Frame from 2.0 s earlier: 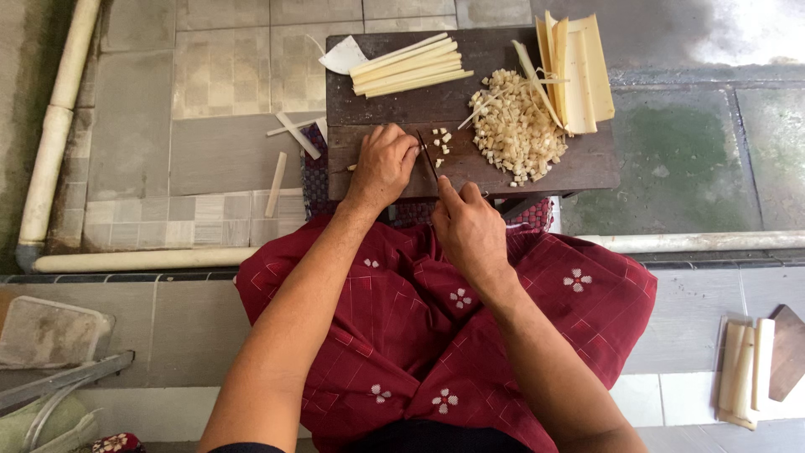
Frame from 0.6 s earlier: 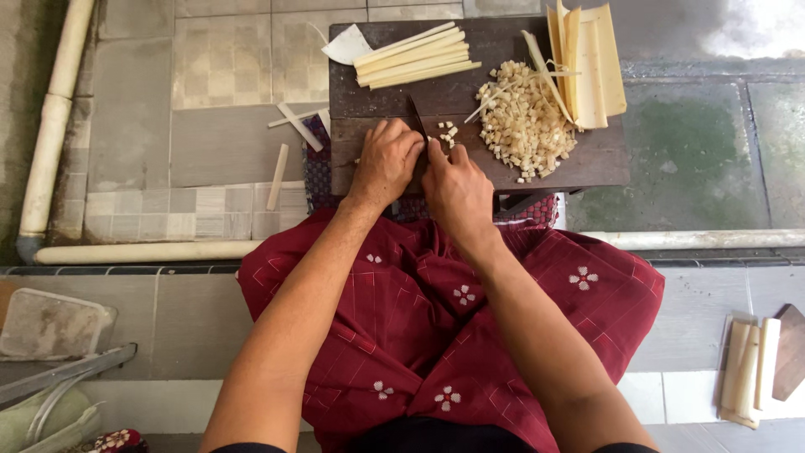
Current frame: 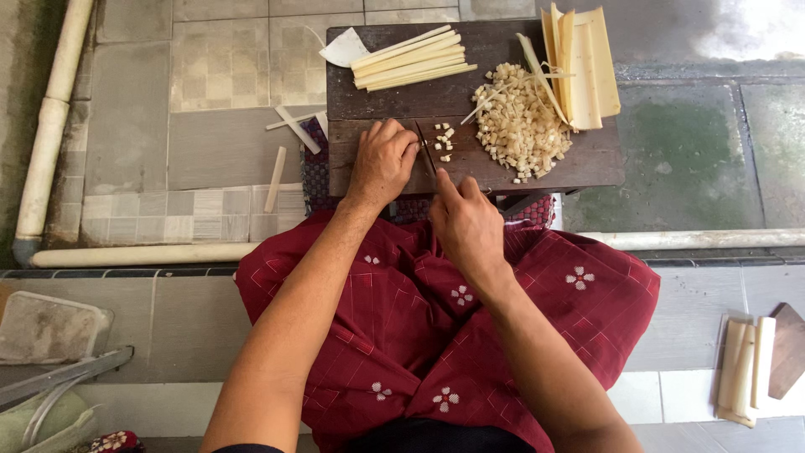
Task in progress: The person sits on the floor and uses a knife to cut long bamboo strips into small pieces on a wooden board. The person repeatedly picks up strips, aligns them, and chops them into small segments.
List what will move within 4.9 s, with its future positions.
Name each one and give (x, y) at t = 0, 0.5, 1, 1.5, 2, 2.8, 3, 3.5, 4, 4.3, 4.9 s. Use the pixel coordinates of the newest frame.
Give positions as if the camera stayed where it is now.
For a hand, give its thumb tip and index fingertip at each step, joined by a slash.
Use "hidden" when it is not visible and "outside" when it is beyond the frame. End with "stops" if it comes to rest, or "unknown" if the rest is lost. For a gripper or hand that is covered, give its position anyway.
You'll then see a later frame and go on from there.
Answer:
dark-bladed knife with wooden handle: (430, 161) (419, 128) (431, 158) (420, 132) (427, 155) (434, 137) (425, 152) (418, 139) (424, 149) (426, 164) (430, 139)
right hand: (439, 197)/(442, 170) (430, 163)/(432, 135) (439, 194)/(441, 168) (428, 163)/(431, 136) (434, 191)/(438, 164) (440, 170)/(443, 146) (435, 187)/(437, 161) (426, 177)/(428, 148) (434, 185)/(435, 158) (434, 204)/(435, 173) (435, 174)/(437, 147)

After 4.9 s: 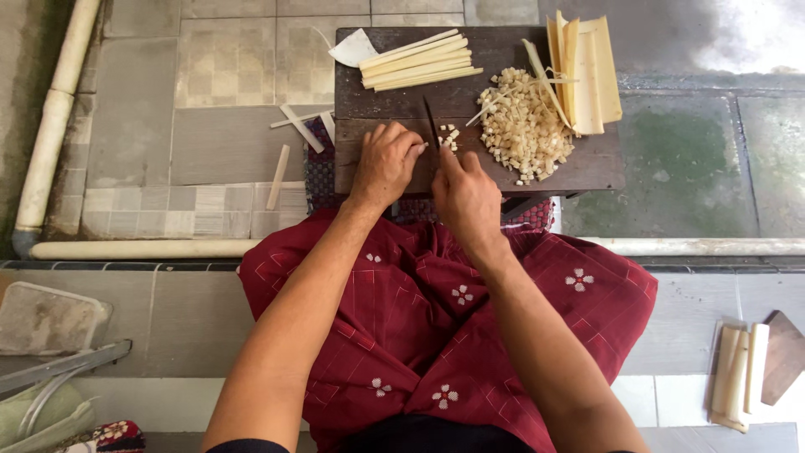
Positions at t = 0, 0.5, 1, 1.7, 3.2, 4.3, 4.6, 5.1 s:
dark-bladed knife with wooden handle: (436, 138) (431, 158) (426, 130) (427, 152) (433, 135) (432, 137) (431, 156) (421, 130)
right hand: (440, 173)/(443, 147) (438, 197)/(439, 170) (433, 166)/(433, 139) (435, 191)/(436, 160) (440, 169)/(439, 144) (441, 172)/(441, 147) (443, 197)/(442, 168) (433, 164)/(434, 137)

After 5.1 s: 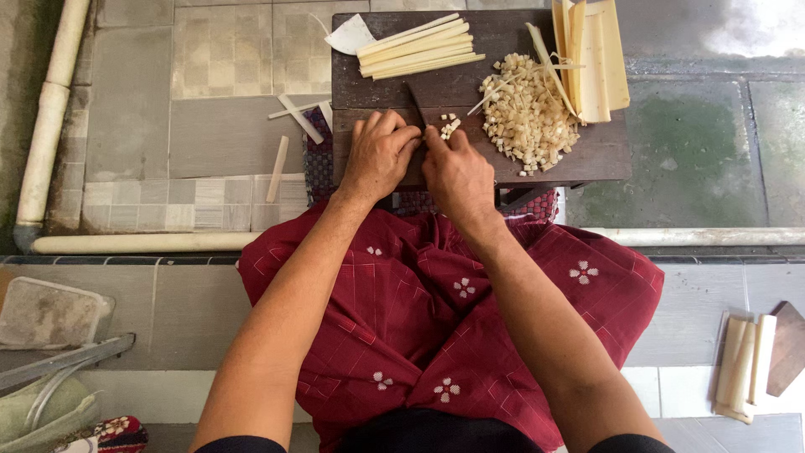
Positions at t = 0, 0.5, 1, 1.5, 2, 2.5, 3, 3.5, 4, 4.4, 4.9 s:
dark-bladed knife with wooden handle: (421, 120) (428, 144) (419, 122) (430, 140) (424, 135) (429, 132) (433, 153) (430, 125) (431, 145) (425, 135) (425, 132)
right hand: (433, 155)/(434, 127) (440, 185)/(439, 156) (426, 161)/(426, 131) (440, 176)/(440, 150) (434, 174)/(432, 143) (438, 167)/(437, 142) (442, 189)/(443, 160) (440, 171)/(442, 136) (443, 187)/(445, 157) (434, 179)/(434, 143) (439, 176)/(438, 145)

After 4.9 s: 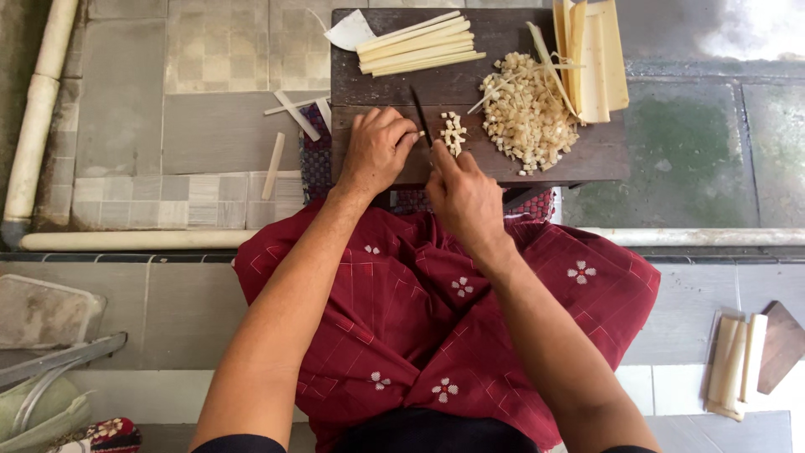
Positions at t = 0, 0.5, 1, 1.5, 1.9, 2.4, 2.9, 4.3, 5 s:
dark-bladed knife with wooden handle: (426, 130) (428, 143) (435, 127) (431, 146) (418, 115) (428, 141) (420, 126) (430, 119) (464, 130)
small cluster of diced bamboo: (453, 132) (453, 132) (453, 132) (453, 132) (453, 132) (453, 132) (453, 132) (453, 132) (475, 126)
left hand: (417, 136)/(413, 134) (415, 133)/(412, 133) (421, 138)/(418, 134) (418, 136)/(416, 134) (413, 139)/(414, 131) (417, 135)/(415, 133) (416, 134)/(415, 130) (413, 137)/(412, 133) (398, 119)/(398, 115)
right hand: (440, 175)/(439, 143) (438, 187)/(437, 152) (443, 170)/(443, 138) (446, 190)/(443, 155) (428, 158)/(428, 124) (441, 184)/(438, 153) (432, 167)/(432, 134) (436, 159)/(437, 126) (470, 168)/(474, 140)

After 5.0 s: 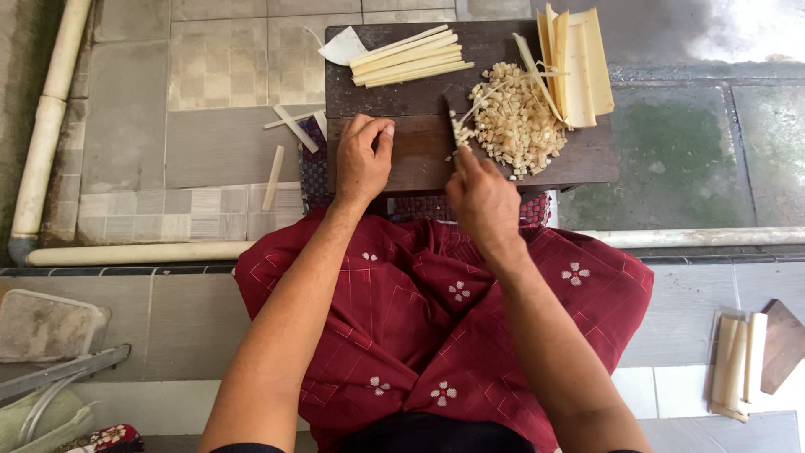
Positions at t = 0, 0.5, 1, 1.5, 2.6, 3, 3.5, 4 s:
dark-bladed knife with wooden handle: (455, 137) (462, 143) (444, 111) (456, 90) (461, 90) (458, 91) (440, 125) (425, 139)
long pale bamboo strip: (419, 76) (419, 76) (419, 76) (420, 75) (417, 89) (387, 119) (373, 138) (369, 152)
left hand: (391, 129)/(391, 125) (393, 130)/(392, 129) (402, 122)/(401, 120) (442, 97)/(442, 83) (438, 97)/(436, 80) (409, 114)/(405, 113) (421, 129)/(414, 126) (417, 140)/(415, 137)
right hand: (462, 174)/(465, 147) (468, 183)/(472, 154) (452, 150)/(457, 121) (456, 138)/(468, 107) (459, 136)/(471, 106) (459, 135)/(469, 106) (450, 161)/(455, 132) (438, 182)/(438, 149)

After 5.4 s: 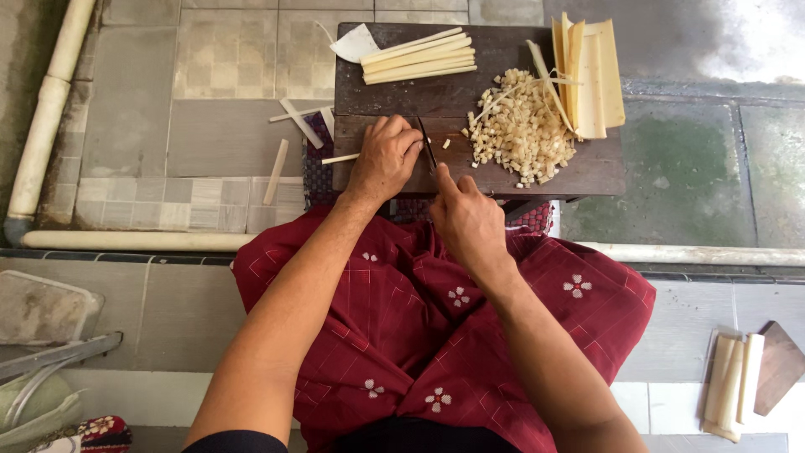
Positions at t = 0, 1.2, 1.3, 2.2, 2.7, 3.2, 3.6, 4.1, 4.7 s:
dark-bladed knife with wooden handle: (431, 156) (425, 132) (423, 125) (432, 155) (440, 133) (431, 161) (420, 125) (429, 151) (427, 136)
right hand: (443, 196)/(443, 164) (436, 176)/(437, 142) (434, 166)/(437, 132) (443, 198)/(443, 164) (448, 172)/(450, 140) (441, 205)/(443, 172) (435, 169)/(435, 135) (440, 193)/(442, 161) (440, 180)/(439, 147)

